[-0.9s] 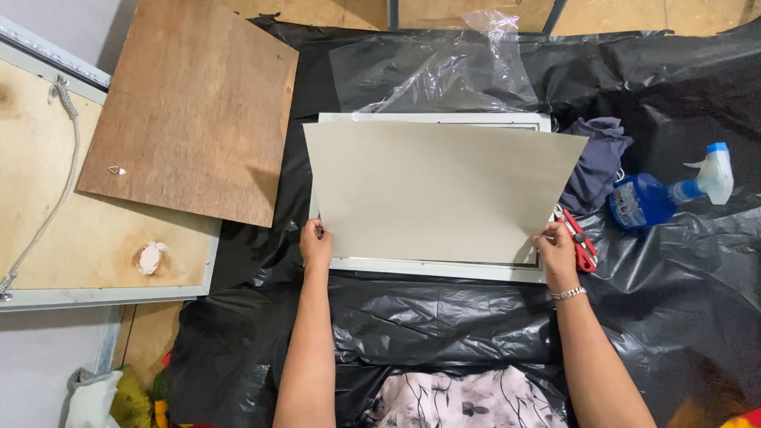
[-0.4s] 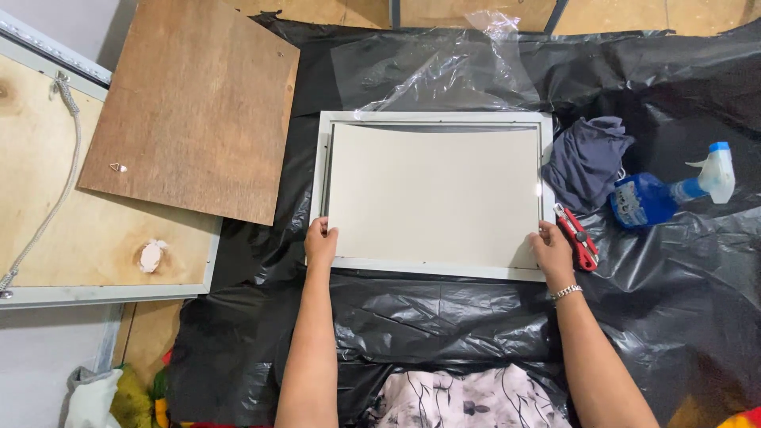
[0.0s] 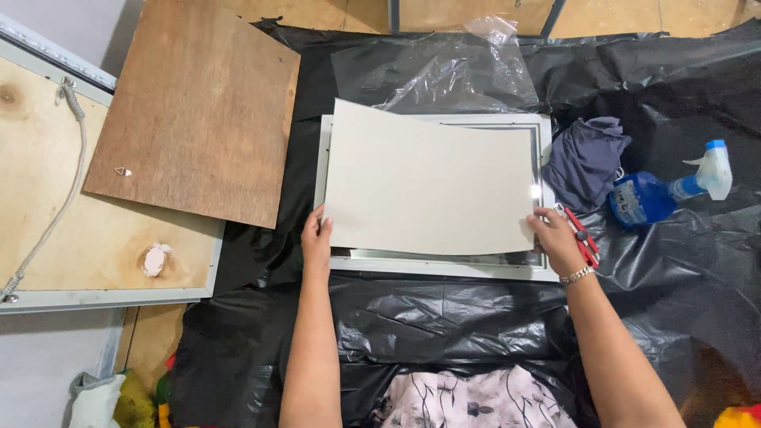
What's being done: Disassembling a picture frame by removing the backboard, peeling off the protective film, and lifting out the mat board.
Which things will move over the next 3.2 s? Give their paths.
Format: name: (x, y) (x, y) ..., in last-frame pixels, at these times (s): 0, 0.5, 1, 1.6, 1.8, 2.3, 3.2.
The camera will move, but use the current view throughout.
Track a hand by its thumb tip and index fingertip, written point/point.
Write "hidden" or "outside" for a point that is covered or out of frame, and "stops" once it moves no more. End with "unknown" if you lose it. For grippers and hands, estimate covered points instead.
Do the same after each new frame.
cream mat board: (430, 188) (441, 106) (448, 126) (443, 189) (390, 134) (256, 127) (235, 144)
left hand: (331, 220)/(325, 205) (295, 215)/(302, 208) (308, 213)/(321, 210) (343, 227)/(333, 216) (315, 217)/(307, 206) (260, 224)/(240, 224) (260, 239)/(244, 242)
right hand: (529, 215)/(533, 209) (514, 190)/(516, 188) (535, 181)/(533, 172) (561, 193)/(559, 187) (573, 180)/(553, 178) (502, 230)/(497, 226) (499, 236)/(495, 232)

